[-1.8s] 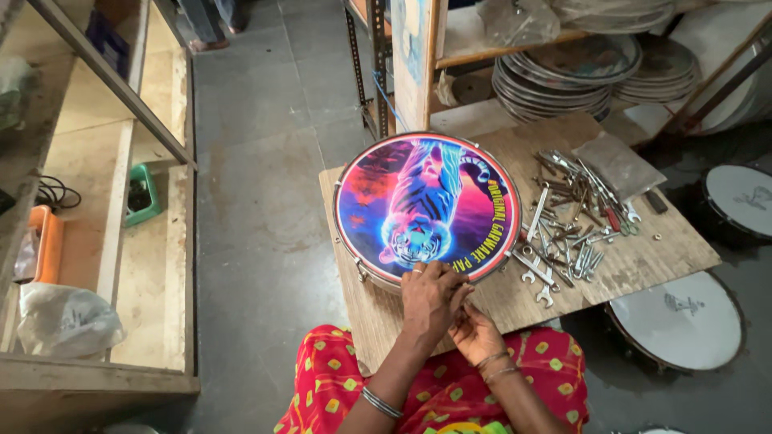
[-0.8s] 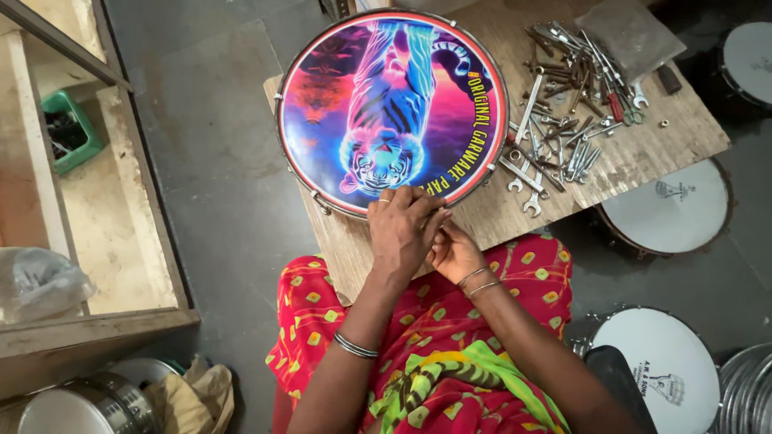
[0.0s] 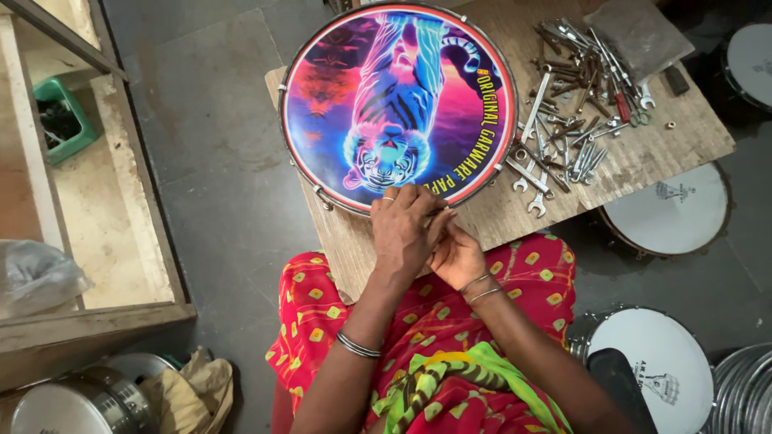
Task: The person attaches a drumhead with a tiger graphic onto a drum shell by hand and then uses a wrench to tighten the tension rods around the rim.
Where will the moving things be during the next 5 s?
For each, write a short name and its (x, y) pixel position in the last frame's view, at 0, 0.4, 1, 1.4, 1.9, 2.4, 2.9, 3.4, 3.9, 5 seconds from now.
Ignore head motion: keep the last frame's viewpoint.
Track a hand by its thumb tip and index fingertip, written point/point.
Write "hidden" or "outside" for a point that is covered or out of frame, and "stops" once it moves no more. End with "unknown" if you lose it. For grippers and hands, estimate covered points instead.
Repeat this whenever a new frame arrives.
right hand: (455, 221)/(445, 218) (458, 211)/(440, 226) (456, 218)/(442, 229) (452, 219)/(439, 223) (453, 210)/(436, 218) (453, 213)/(440, 226) (454, 218)/(476, 216) (453, 222)/(477, 221) (441, 234)/(466, 226) (460, 211)/(483, 210)

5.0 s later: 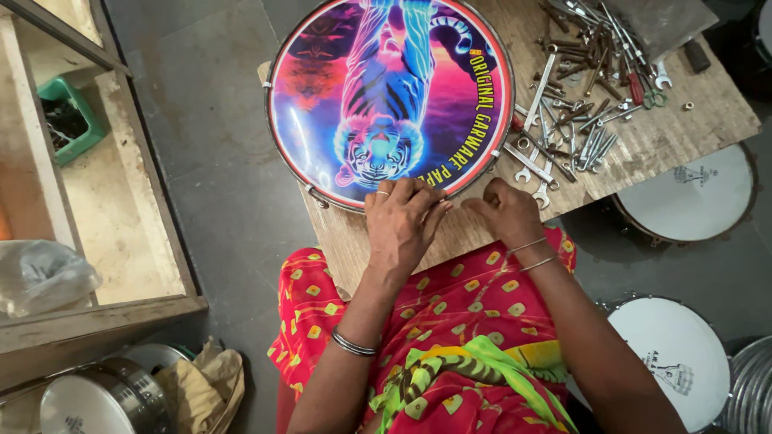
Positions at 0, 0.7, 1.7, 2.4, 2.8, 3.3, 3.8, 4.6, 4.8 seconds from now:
right hand: (463, 203)/(487, 202) (449, 217)/(442, 220) (452, 210)/(443, 229) (456, 207)/(446, 225) (457, 209)/(446, 223) (456, 212)/(450, 216) (454, 204)/(449, 221) (453, 205)/(449, 222) (456, 210)/(450, 212)

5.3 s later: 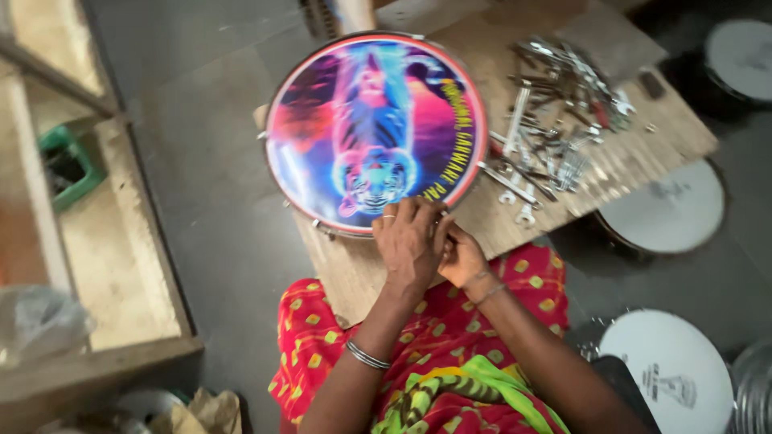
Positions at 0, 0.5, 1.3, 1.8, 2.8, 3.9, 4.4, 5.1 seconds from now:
metal tension hook rod: (448, 215) (487, 151) stops
metal tension hook rod: hidden hidden (551, 142) (594, 129) (414, 222) (475, 202) (465, 206) (458, 201)
left hand: (449, 218)/(440, 205) (418, 249)/(413, 199) (419, 226)/(420, 192) (424, 223)/(421, 189) (414, 225)/(409, 215) (429, 221)/(425, 198) (427, 218)/(423, 200) (461, 208)/(454, 198)
right hand: (451, 217)/(441, 223) (559, 160)/(548, 168) (565, 148)/(559, 139) (596, 137)/(596, 127) (428, 233)/(422, 210) (476, 206)/(475, 197) (465, 210)/(473, 202) (461, 211)/(463, 201)

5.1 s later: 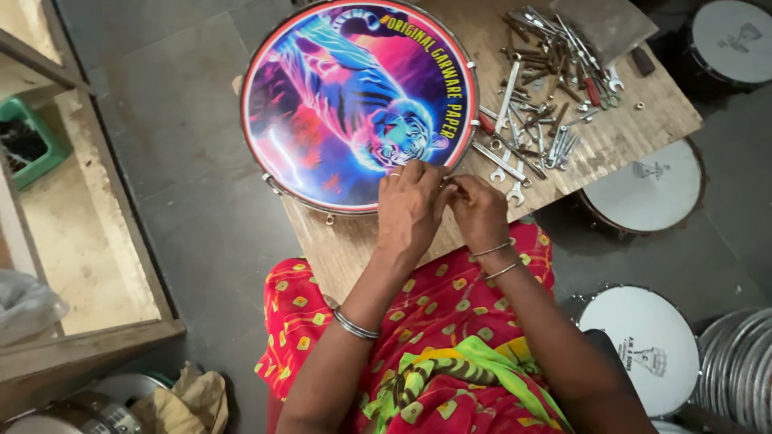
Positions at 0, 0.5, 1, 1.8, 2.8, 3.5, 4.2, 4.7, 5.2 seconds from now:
metal tension hook rod: (448, 178) (450, 181) (441, 186) (442, 185) (444, 191) (445, 194) (443, 195) (442, 191) (445, 186)
right hand: (450, 189)/(452, 179) (559, 154)/(557, 149) (592, 149)/(592, 145) (587, 128)/(590, 126) (449, 206)/(443, 201) (446, 205)/(434, 205) (447, 204)/(434, 214) (448, 204)/(438, 214) (447, 190)/(445, 219)

